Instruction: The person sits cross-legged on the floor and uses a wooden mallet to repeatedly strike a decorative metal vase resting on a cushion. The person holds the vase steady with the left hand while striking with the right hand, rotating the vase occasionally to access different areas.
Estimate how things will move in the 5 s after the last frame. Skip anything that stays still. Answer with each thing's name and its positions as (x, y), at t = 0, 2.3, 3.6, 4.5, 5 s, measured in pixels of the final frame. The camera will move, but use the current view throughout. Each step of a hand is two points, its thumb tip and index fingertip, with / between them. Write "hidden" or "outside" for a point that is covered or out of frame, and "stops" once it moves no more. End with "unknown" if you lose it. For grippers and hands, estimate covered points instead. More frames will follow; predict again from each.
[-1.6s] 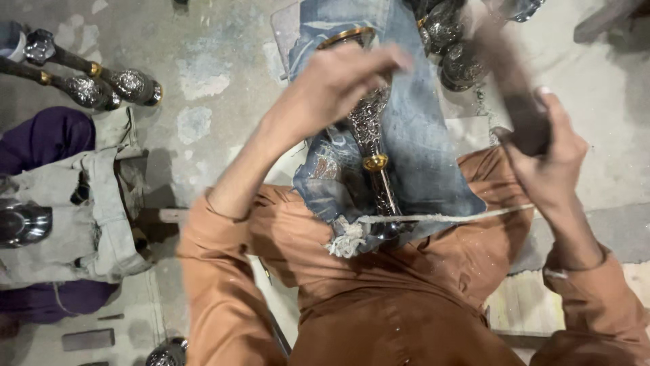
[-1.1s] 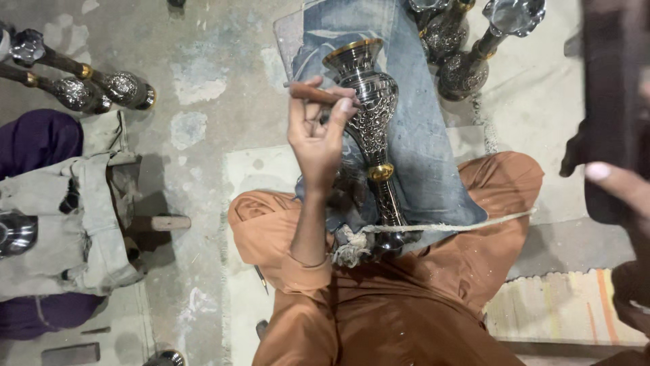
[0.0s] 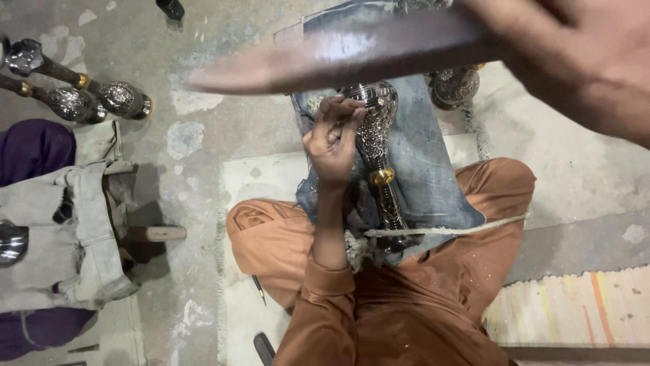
dark wooden mallet stick: (366, 53) (344, 36) (401, 89) (369, 95) (381, 85)
left hand: (359, 110)/(350, 97) (353, 109)/(331, 88) (358, 119)/(344, 107) (353, 118)/(343, 116) (359, 113)/(340, 103)
right hand: (513, 52)/(475, 19) (446, 56)/(404, 6) (495, 82)/(489, 46) (487, 83)/(436, 63) (481, 61)/(426, 36)

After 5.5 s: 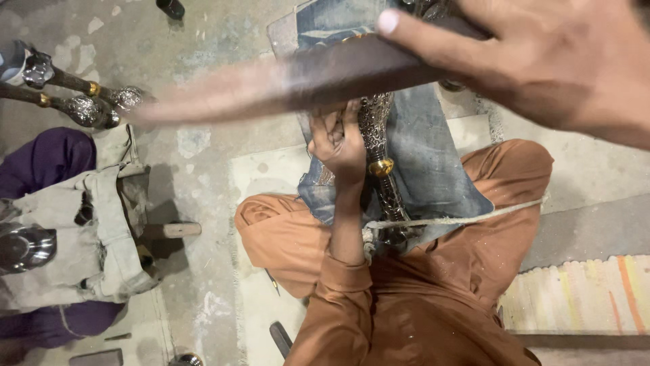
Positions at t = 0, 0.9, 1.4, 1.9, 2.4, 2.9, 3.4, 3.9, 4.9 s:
dark wooden mallet stick: (320, 79) (373, 70) (375, 65) (539, 89) (533, 79) (558, 61) (476, 78) (514, 75) (506, 56)
small wooden-handled chisel: hidden hidden (335, 105) (363, 69) (407, 63) (409, 66) (410, 69) (411, 70) (417, 57)
left hand: (352, 105)/(335, 98) (353, 102)/(332, 90) (355, 104)/(339, 94) (379, 87)/(368, 42) (402, 90)/(428, 44) (398, 91)/(422, 47) (394, 91)/(418, 49) (395, 93)/(419, 53) (402, 86)/(427, 40)
right hand: (457, 64)/(400, 33) (453, 44)/(396, 29) (498, 43)/(429, 21) (501, 163)/(513, 142) (488, 149)/(515, 122) (499, 129)/(562, 80) (499, 123)/(535, 75) (499, 119)/(536, 64) (503, 119)/(556, 69)

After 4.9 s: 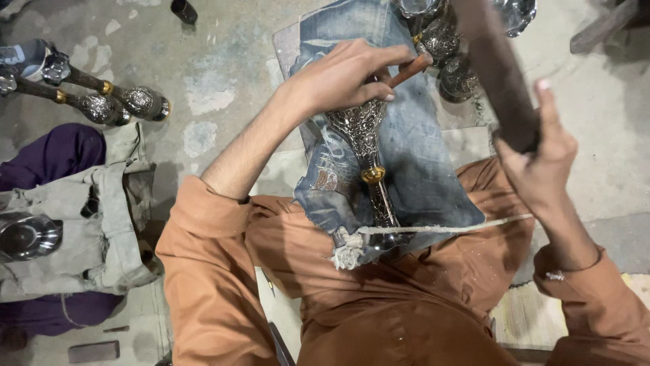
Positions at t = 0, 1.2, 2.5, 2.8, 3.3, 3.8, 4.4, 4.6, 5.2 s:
dark wooden mallet stick: (498, 71) (499, 99) (494, 82) (478, 70) (435, 36) (396, 42) (402, 31) (404, 29) (414, 59)
small wooden-handled chisel: (408, 70) (295, 54) (343, 92) (351, 93) (346, 98) (347, 96) (351, 94) stops
left hand: (394, 97)/(418, 54) (309, 66)/(301, 36) (356, 99)/(338, 74) (361, 99)/(349, 79) (356, 102)/(342, 85) (357, 103)/(345, 89) (362, 101)/(351, 84) (361, 101)/(353, 85) (360, 102)/(357, 93)
right hand: (494, 132)/(545, 86) (479, 164)/(505, 127) (495, 172)/(500, 124) (518, 139)/(538, 67) (529, 88)/(541, 24) (519, 73)/(468, 43) (510, 77)/(475, 23) (506, 73)/(476, 15) (524, 75)/(487, 28)

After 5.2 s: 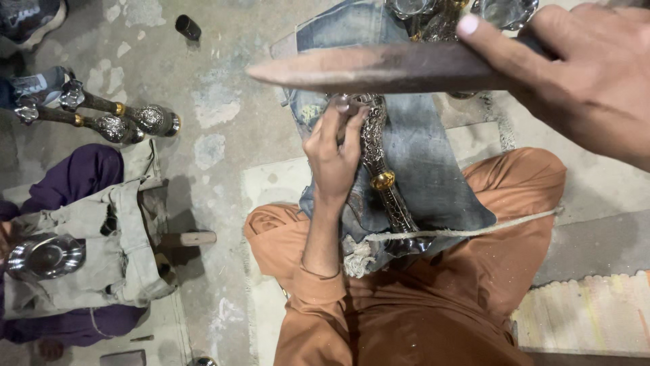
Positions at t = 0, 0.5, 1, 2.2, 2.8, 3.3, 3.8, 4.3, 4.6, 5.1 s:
dark wooden mallet stick: (404, 67) (392, 86) (417, 64) (402, 54) (403, 83) (459, 53) (419, 85) (407, 75) (415, 76) (430, 97)
small wooden-handled chisel: (347, 106) (337, 111) (327, 117) (350, 109) (349, 113) (355, 103) (356, 110) (352, 104) (349, 105) (356, 121)
left hand: (355, 112)/(351, 103) (349, 115)/(340, 102) (345, 119)/(316, 98) (360, 115)/(343, 92) (361, 115)/(351, 97) (363, 115)/(350, 92) (361, 114)/(353, 94) (358, 112)/(347, 83) (355, 115)/(342, 94) (362, 125)/(357, 114)
right hand: (521, 76)/(475, 32) (491, 63)/(449, 33) (531, 85)/(508, 20) (500, 93)/(485, 38) (502, 98)/(481, 44) (495, 99)/(491, 32) (513, 93)/(488, 47) (509, 70)/(475, 34) (511, 91)/(488, 46) (521, 104)/(511, 67)

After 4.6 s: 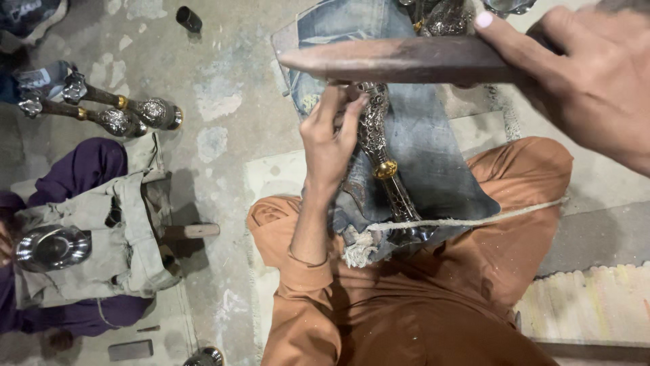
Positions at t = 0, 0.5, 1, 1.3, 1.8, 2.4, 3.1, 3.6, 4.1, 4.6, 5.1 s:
dark wooden mallet stick: (418, 60) (434, 81) (410, 93) (434, 47) (416, 91) (472, 51) (431, 93) (432, 67) (459, 55) (448, 52) (468, 47)
small wooden-handled chisel: (351, 91) (358, 108) (358, 106) (358, 105) (361, 103) (365, 102) (360, 100) (356, 99) (339, 95) (353, 96) (354, 96)
left hand: (358, 102)/(344, 80) (365, 112)/(359, 101) (363, 114)/(357, 100) (364, 115)/(359, 102) (366, 114)/(361, 100) (365, 115)/(363, 98) (368, 112)/(367, 92) (366, 108)/(359, 81) (353, 104)/(343, 81) (362, 108)/(356, 87) (360, 109)/(355, 83)
right hand: (517, 73)/(494, 26) (527, 87)/(518, 47) (500, 100)/(498, 48) (503, 104)/(500, 36) (515, 91)/(487, 49) (507, 110)/(519, 46) (521, 105)/(508, 53) (536, 90)/(530, 54) (536, 102)/(558, 42) (532, 86)/(554, 30) (489, 84)/(484, 28)

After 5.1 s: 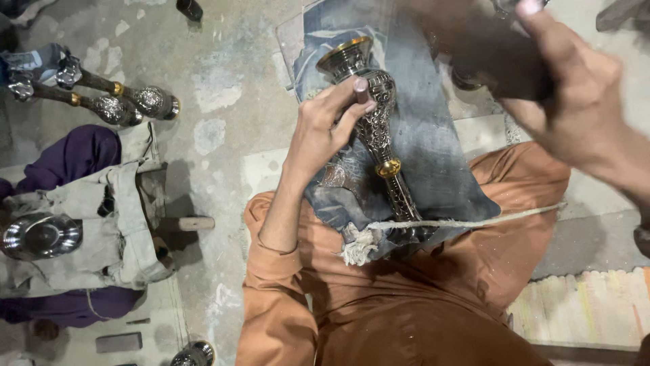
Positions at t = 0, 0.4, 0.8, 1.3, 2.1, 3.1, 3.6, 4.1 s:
dark wooden mallet stick: (482, 46) (431, 59) (446, 58) (493, 47) (428, 40) (517, 18) (404, 52) (419, 36)
small wooden-handled chisel: (362, 91) (363, 91) (366, 91) (369, 90) (350, 81) (350, 79) (353, 87) (354, 84)
left hand: (368, 106)/(363, 78) (368, 106)/(364, 80) (367, 107)/(365, 89) (370, 107)/(371, 88) (361, 97)/(352, 64) (357, 97)/(352, 62) (358, 98)/(354, 64) (358, 100)/(354, 71)
right hand: (501, 85)/(502, 27) (505, 88)/(498, 33) (501, 85)/(502, 34) (509, 105)/(513, 42) (526, 59)/(522, 3) (500, 55)/(504, 9) (489, 63)/outside (491, 75)/(479, 15)

